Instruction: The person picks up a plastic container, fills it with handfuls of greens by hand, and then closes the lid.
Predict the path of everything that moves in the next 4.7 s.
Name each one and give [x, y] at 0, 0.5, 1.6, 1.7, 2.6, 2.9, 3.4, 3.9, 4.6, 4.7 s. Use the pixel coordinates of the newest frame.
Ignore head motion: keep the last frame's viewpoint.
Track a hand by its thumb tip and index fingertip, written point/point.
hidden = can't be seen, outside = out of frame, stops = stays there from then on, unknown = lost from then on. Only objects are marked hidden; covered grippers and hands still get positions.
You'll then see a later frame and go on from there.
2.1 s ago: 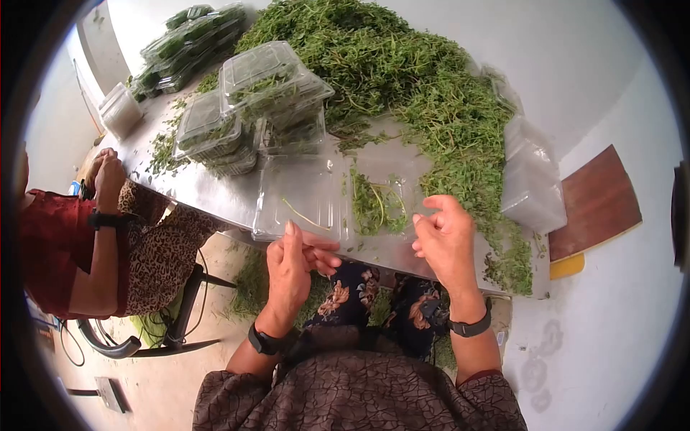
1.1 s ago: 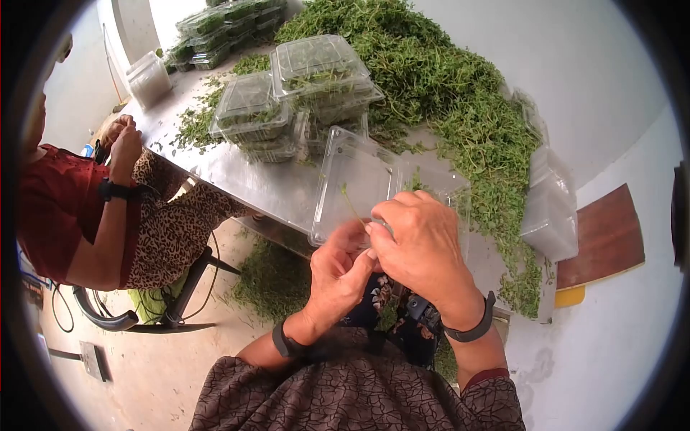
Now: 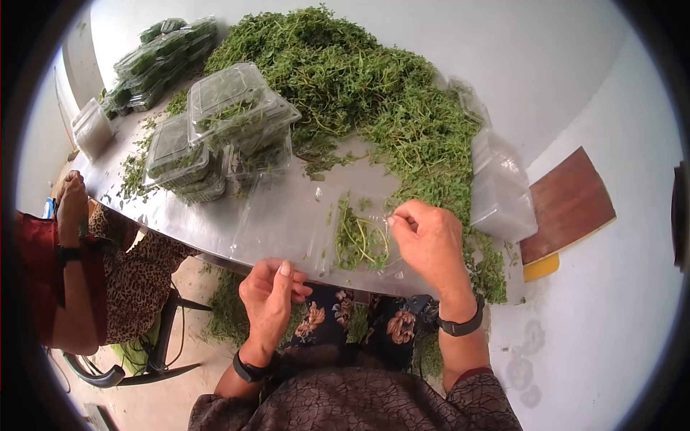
clear plastic clamshell container: [320, 228] [316, 214] stops
leafy green sprig: hidden hidden hidden hidden [420, 175] [419, 177] [373, 214] stops
left hand: [285, 263]/[292, 266] [322, 283]/[327, 273] [327, 266]/[336, 246] [326, 266]/[336, 246] [331, 263]/[335, 245] [329, 264]/[336, 244] [331, 263]/[336, 244] [328, 266]/[338, 248] stops
right hand: [389, 224]/[399, 227] [396, 219]/[401, 208] [423, 158]/[423, 160] [433, 149]/[432, 151] [424, 172]/[423, 168] [428, 156]/[430, 154] [408, 176]/[411, 169] [411, 155]/[419, 133] [388, 150]/[386, 138] [397, 149]/[396, 146]

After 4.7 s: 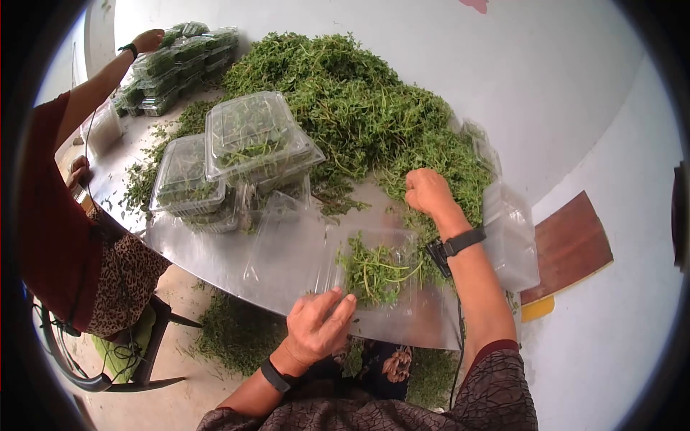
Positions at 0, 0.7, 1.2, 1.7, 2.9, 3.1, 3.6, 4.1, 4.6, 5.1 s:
small bunch of leafy greens: hidden [419, 220] [446, 196] [405, 259] [387, 272] [387, 272] hidden hidden hidden hidden
left hand: [340, 312]/[352, 299] [341, 309]/[353, 297] [339, 309]/[353, 296] [339, 307]/[352, 294] [334, 307]/[348, 296] [335, 311]/[350, 299] [378, 306]/[395, 284] [395, 305]/[379, 303] [406, 308]/[389, 286] [403, 292]/[393, 274]
right hand: [412, 195]/[410, 191] [411, 234]/[423, 200] [463, 200]/[460, 195] [430, 248]/[429, 238] [459, 283]/[473, 266] [408, 310]/[420, 290] [388, 326]/[403, 302] stops

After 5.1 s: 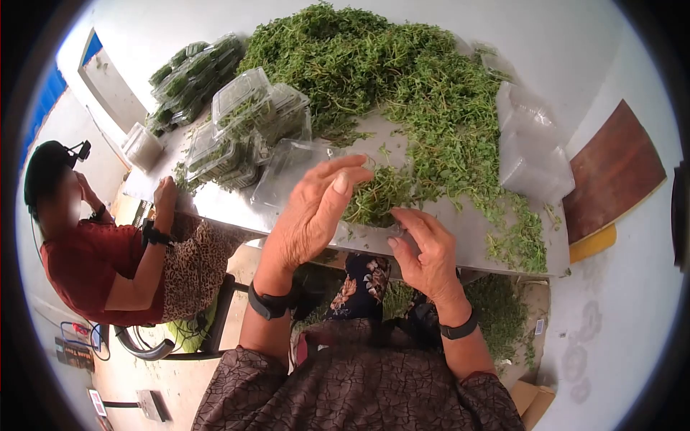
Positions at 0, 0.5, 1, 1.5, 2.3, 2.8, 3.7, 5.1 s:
left hand: [347, 172]/[370, 174] [390, 239]/[373, 219] [404, 207]/[395, 199] [401, 197]/[394, 183] [353, 234]/[358, 211] [352, 259]/[362, 249] [381, 282]/[383, 279] [382, 272]/[389, 261]
right hand: [394, 241]/[396, 212] [396, 236]/[398, 210] [395, 238]/[398, 211] [394, 238]/[398, 210] [425, 221]/[433, 179] [431, 182]/[426, 141] [450, 189]/[455, 161] [446, 118]/[454, 97]

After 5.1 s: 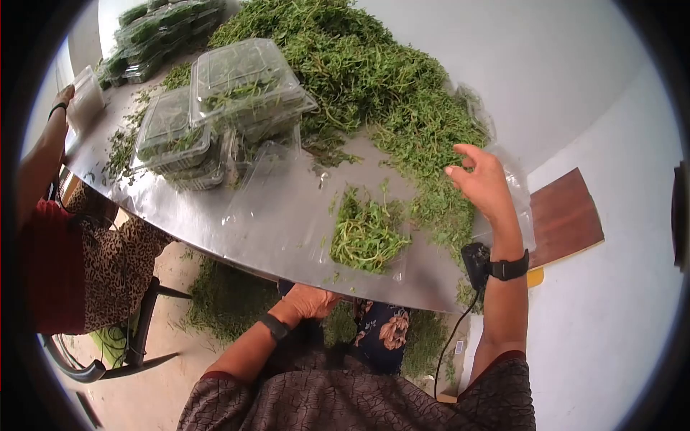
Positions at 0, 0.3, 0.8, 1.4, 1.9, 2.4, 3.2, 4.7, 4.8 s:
small bunch of leafy greens: hidden hidden hidden [443, 180] [441, 191] [415, 201] [376, 210] stops
left hand: [333, 299]/[341, 289] [333, 299]/[340, 289] [334, 297]/[338, 290] [335, 298]/[342, 289] [336, 297]/[342, 287] [336, 297]/[341, 286] [339, 337]/[345, 332] [420, 255]/[419, 229] [419, 251]/[416, 225]
right hand: [448, 169]/[456, 148] [422, 166]/[433, 137] [428, 160]/[423, 151] [444, 190]/[455, 166] [454, 198]/[451, 192] [426, 190]/[422, 180] [428, 257]/[430, 246] [429, 262]/[426, 259] [429, 262]/[427, 258]

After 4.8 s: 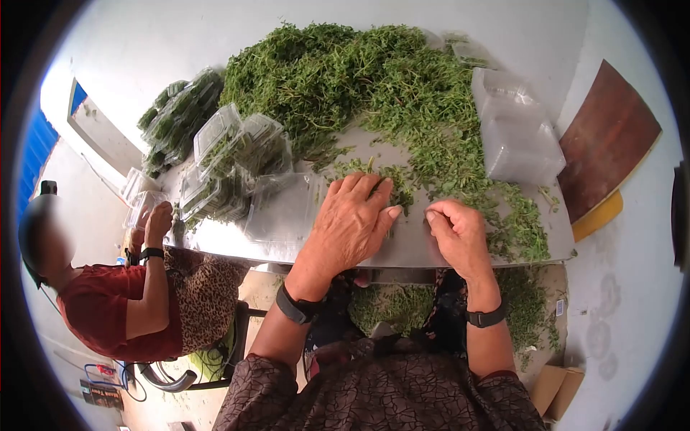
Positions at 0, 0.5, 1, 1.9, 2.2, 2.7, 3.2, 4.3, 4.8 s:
left hand: [394, 209]/[388, 185] [393, 206]/[375, 214] [391, 199]/[388, 178] [394, 202]/[378, 194] [379, 201]/[372, 184] [371, 221]/[360, 199] [372, 222]/[360, 204] [377, 223]/[360, 208] [331, 242]/[320, 231]
right hand: [431, 217]/[429, 214] [431, 215]/[428, 215] [431, 214]/[428, 213] [430, 212]/[426, 212] [432, 212]/[427, 212] [432, 212]/[426, 211] [394, 182]/[388, 152] [353, 160]/[349, 157] [354, 167]/[354, 160]

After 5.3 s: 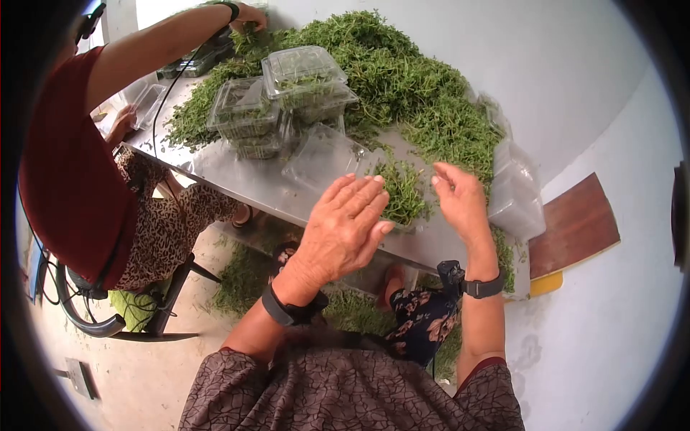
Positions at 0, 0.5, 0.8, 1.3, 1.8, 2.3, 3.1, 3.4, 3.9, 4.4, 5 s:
left hand: [385, 223]/[385, 195] [405, 223]/[389, 210] [408, 215]/[391, 206] [407, 210]/[397, 189] [413, 202]/[403, 179] [409, 204]/[395, 193] [406, 205]/[401, 193] [405, 204]/[404, 184] [406, 209]/[398, 188] stops
right hand: [435, 179]/[436, 165] [424, 181]/[422, 167] [422, 187]/[415, 170] [417, 196]/[403, 184] [423, 197]/[408, 188] [415, 182]/[396, 163] [407, 177]/[397, 168] [404, 183]/[396, 169] [455, 155]/[458, 138] [468, 163]/[469, 145] [477, 153]/[482, 155]

